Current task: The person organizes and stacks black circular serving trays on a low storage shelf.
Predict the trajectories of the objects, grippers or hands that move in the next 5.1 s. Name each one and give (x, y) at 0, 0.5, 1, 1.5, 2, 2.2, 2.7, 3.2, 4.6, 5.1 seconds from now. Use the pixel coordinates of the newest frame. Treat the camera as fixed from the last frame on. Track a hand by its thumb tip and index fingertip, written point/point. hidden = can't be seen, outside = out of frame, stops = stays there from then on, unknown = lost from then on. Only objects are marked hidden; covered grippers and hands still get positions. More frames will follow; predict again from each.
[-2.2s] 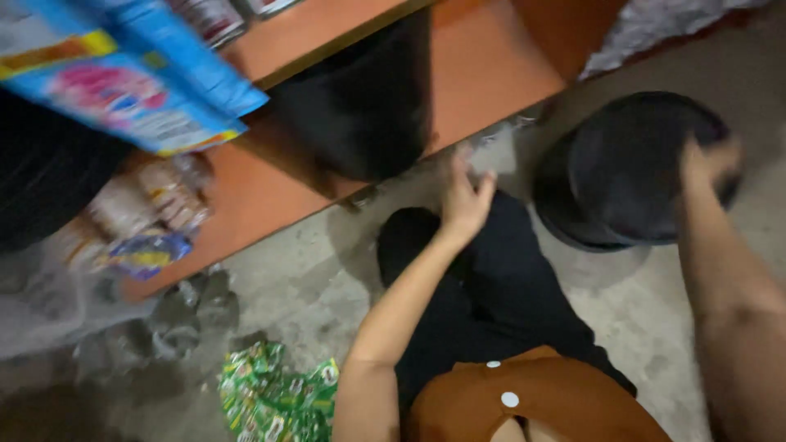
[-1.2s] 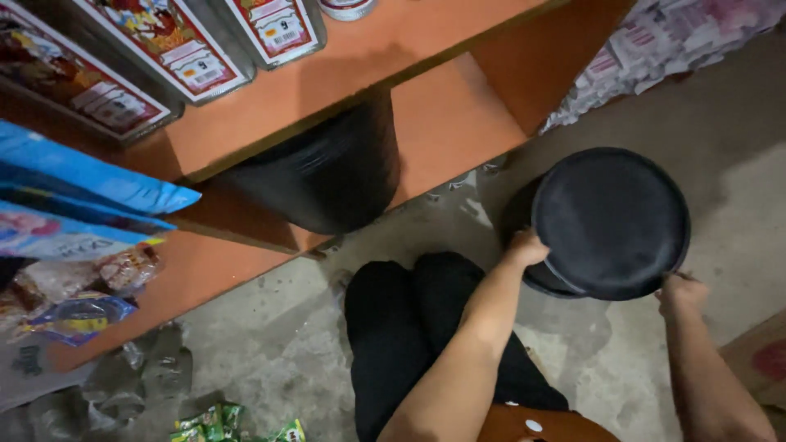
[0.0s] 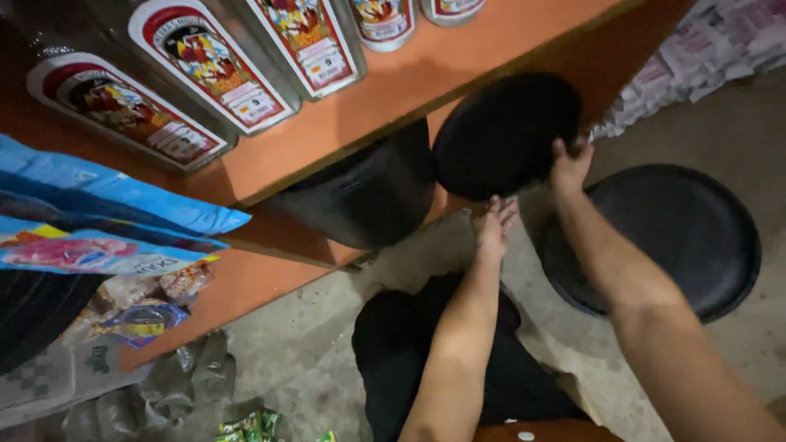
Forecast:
black round serving tray: (507, 135) (503, 133) (466, 142) (465, 138) (461, 146) (464, 146) (476, 175) (466, 152) (497, 145) (497, 145)
black round serving tray: (669, 242) (669, 242) (669, 242) (669, 242) (669, 242) (669, 242) (669, 242) (669, 242) (669, 242) (702, 269)
left hand: (494, 200)/(498, 193) (499, 197)/(498, 188) (505, 201)/(511, 188) (488, 195)/(500, 179) (466, 189)/(477, 170) (466, 190)/(478, 170) (471, 189)/(488, 172) (474, 203)/(490, 194) (497, 205)/(501, 202) (599, 271)/(568, 245)
right hand: (561, 138)/(586, 133) (551, 137)/(566, 121) (471, 161)/(474, 136) (468, 161)/(469, 138) (458, 179)/(468, 137) (458, 177)/(478, 131) (496, 234)/(507, 202) (487, 193)/(491, 159) (570, 190)/(571, 173) (740, 321)/(742, 320)

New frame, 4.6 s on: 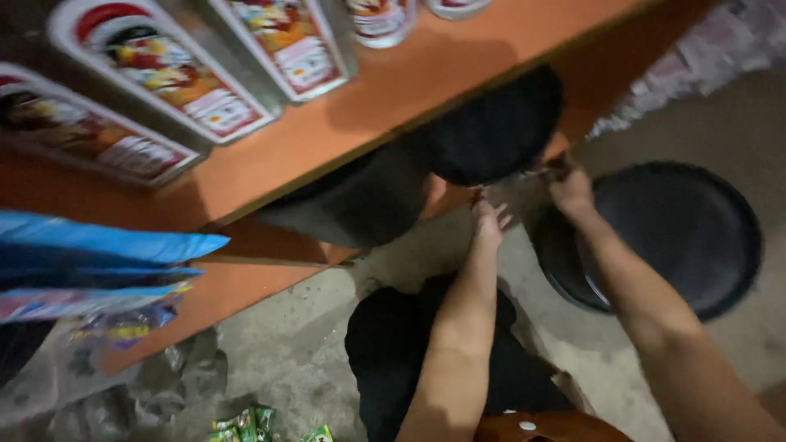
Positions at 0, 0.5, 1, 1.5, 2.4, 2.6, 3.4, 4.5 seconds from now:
black round serving tray: (672, 241) (657, 254) (649, 249) (572, 179) (494, 131) (488, 137) (495, 140) (482, 142)
left hand: (482, 197)/(485, 193) (583, 261)/(553, 236) (553, 243)/(543, 226) (514, 213)/(508, 215) (471, 198)/(478, 188) (476, 198)/(470, 196) (487, 194)/(493, 190) (542, 225)/(527, 210)
right hand: (554, 180)/(555, 162) (720, 308)/(721, 306) (706, 300)/(718, 293) (647, 223)/(671, 200) (533, 154)/(547, 137) (531, 153)/(543, 149) (536, 160)/(557, 152) (682, 223)/(709, 215)

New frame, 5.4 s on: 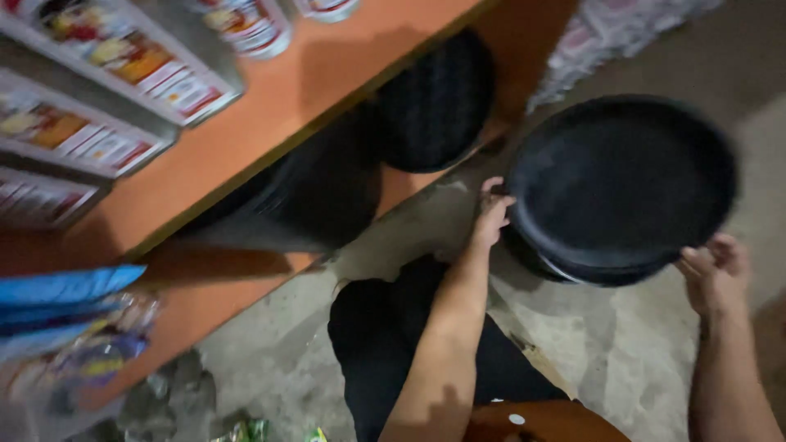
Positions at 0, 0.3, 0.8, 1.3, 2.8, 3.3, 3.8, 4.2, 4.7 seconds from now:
black round serving tray: (621, 184) (550, 136) (441, 106) (436, 111) (421, 115) (421, 115) (421, 115) (421, 115) hidden
black round serving tray: hidden (563, 227) (563, 227) (563, 227) (582, 209) (595, 229) (594, 188) (464, 118) (444, 127)
left hand: (513, 199)/(503, 182) (455, 177)/(460, 169) (450, 168)/(447, 163) (445, 170)/(446, 159) (511, 197)/(494, 181) (545, 237)/(529, 222) (493, 188)/(483, 175) (429, 184)/(429, 180) (442, 178)/(442, 172)
right hand: (688, 251)/(712, 237) (625, 207)/(648, 194) (532, 104)/(525, 106) (517, 108)/(513, 102) (652, 192)/(670, 176) (658, 261)/(664, 260) (664, 254)/(690, 245) (547, 144)/(566, 123) (505, 126)/(516, 107)

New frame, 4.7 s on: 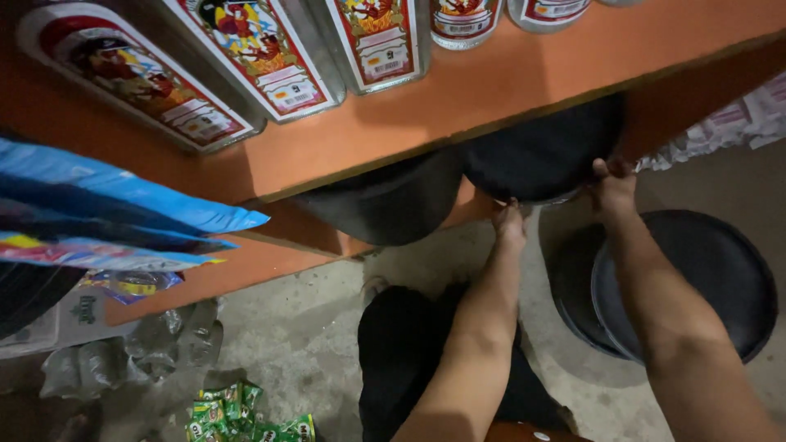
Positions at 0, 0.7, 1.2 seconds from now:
black round serving tray: (544, 147) (536, 148) (532, 128)
left hand: (517, 197)/(517, 192) (515, 198)/(521, 193) (590, 250)/(573, 238)
right hand: (601, 164)/(617, 150) (586, 163)/(600, 157) (736, 321)/(757, 327)

